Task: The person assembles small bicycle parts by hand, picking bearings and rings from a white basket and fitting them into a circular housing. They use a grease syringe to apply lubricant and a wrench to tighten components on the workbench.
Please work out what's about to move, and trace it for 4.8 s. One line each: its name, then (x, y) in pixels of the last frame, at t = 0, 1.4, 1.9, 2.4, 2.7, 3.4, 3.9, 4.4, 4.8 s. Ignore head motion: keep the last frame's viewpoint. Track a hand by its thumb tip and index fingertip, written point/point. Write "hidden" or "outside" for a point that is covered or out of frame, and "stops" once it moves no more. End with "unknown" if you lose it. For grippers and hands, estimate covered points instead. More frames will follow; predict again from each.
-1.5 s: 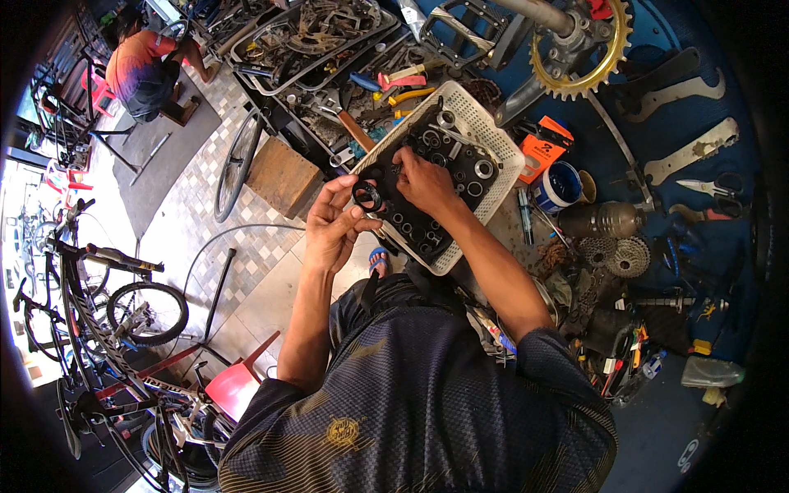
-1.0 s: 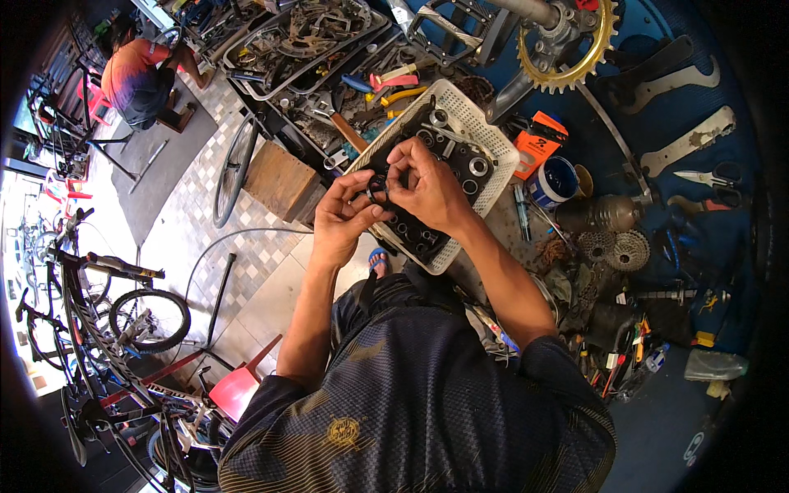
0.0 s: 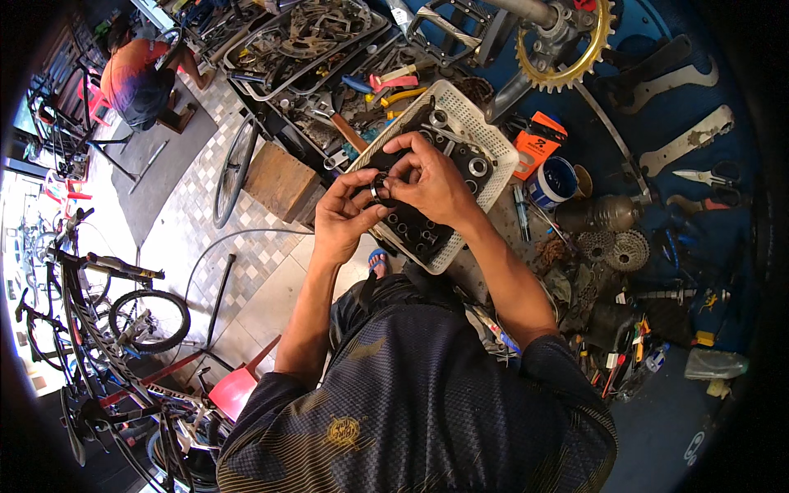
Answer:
black circular bearing housing: (380, 187) (381, 188) (401, 188) (413, 184) (416, 186) (414, 187) (411, 185) (416, 191) (419, 192)
left hand: (384, 211)/(372, 172) (357, 191)/(371, 165) (387, 194)/(391, 167) (412, 200)/(409, 169) (415, 202)/(413, 173) (414, 203)/(410, 174) (409, 203)/(406, 171) (409, 201)/(407, 170) (415, 207)/(413, 174)
right hand: (387, 184)/(391, 150) (392, 178)/(390, 158) (417, 170)/(428, 149) (425, 184)/(432, 152) (426, 189)/(430, 157) (421, 191)/(420, 148) (417, 184)/(428, 140) (423, 187)/(421, 153) (426, 193)/(422, 157)

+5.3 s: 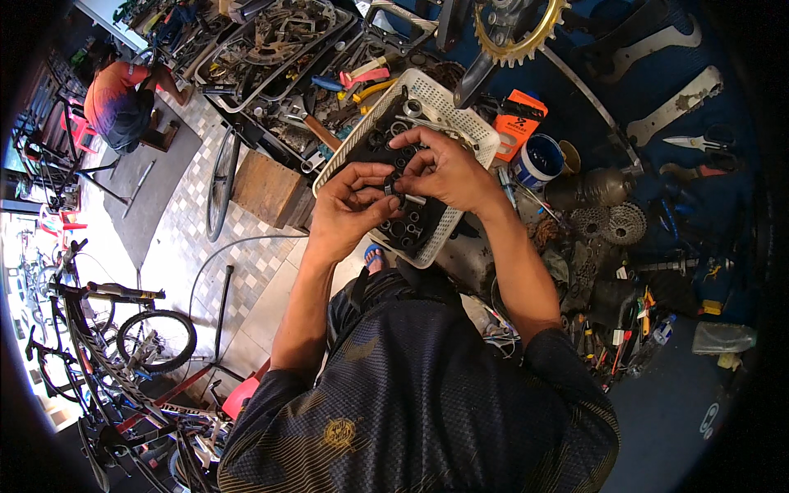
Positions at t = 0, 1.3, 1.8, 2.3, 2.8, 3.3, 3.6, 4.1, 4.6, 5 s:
black circular bearing housing: (393, 186) (339, 182) (353, 185) (351, 184) (354, 185) (359, 179) (361, 181) (362, 180) (335, 183) (324, 191)
left hand: (392, 202)/(387, 170) (319, 190)/(324, 164) (337, 193)/(343, 165) (336, 191)/(343, 166) (340, 193)/(345, 166) (361, 200)/(351, 165) (368, 199)/(356, 166) (364, 195)/(354, 164) (326, 194)/(323, 167) (315, 203)/(311, 175)
right hand: (396, 188)/(396, 149) (380, 178)/(364, 158) (381, 179)/(372, 161) (379, 176)/(373, 158) (381, 179)/(373, 164) (374, 179)/(383, 155) (371, 176)/(380, 153) (369, 174)/(377, 144) (393, 156)/(392, 143) (377, 170)/(363, 152)

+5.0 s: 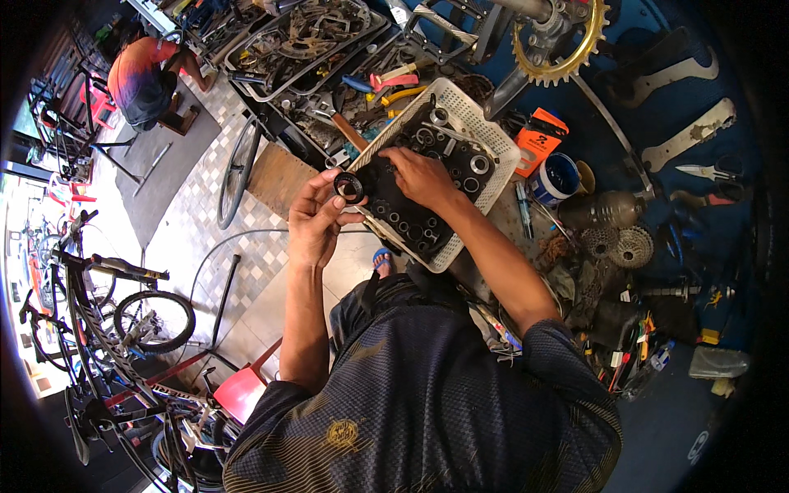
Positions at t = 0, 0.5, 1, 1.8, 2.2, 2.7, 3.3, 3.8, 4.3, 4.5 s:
black circular bearing housing: (349, 187) (358, 186) (368, 189) (387, 191) (387, 184) (367, 183) (355, 188) (369, 185) (377, 182) (377, 180)
left hand: (339, 198)/(337, 170) (349, 197)/(346, 170) (362, 204)/(355, 172) (394, 213)/(379, 178) (393, 206)/(377, 173) (363, 199)/(353, 165) (333, 194)/(337, 172) (362, 194)/(356, 166) (383, 200)/(371, 169) (380, 199)/(370, 169)
right hand: (399, 173)/(387, 154) (403, 173)/(392, 155) (404, 177)/(400, 160) (394, 188)/(401, 160) (392, 181)/(402, 150) (416, 166)/(419, 155) (408, 176)/(400, 159) (399, 175)/(402, 155) (386, 179)/(393, 156) (391, 175)/(400, 153)

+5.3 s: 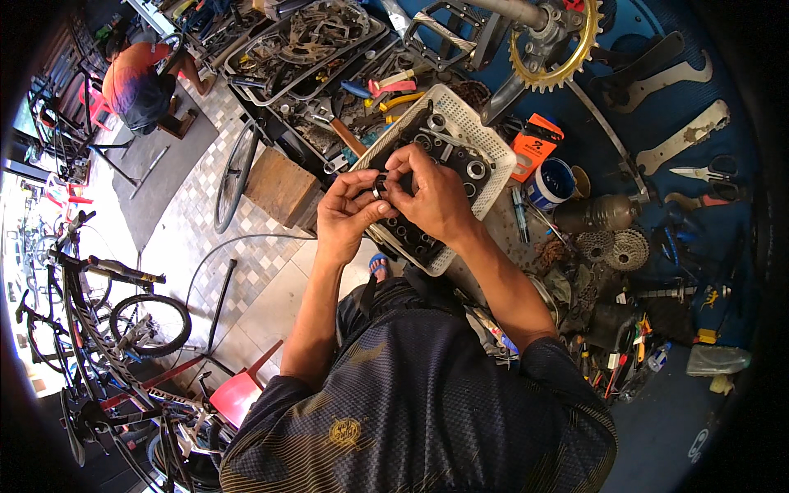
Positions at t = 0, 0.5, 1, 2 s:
black circular bearing housing: (381, 187) (382, 187) (380, 188) (357, 194)
left hand: (385, 204)/(374, 174) (386, 205)/(375, 175) (374, 199)/(369, 172) (350, 204)/(345, 178)
right hand: (390, 185)/(396, 163) (389, 186)/(393, 160) (397, 168)/(403, 154) (392, 181)/(386, 159)

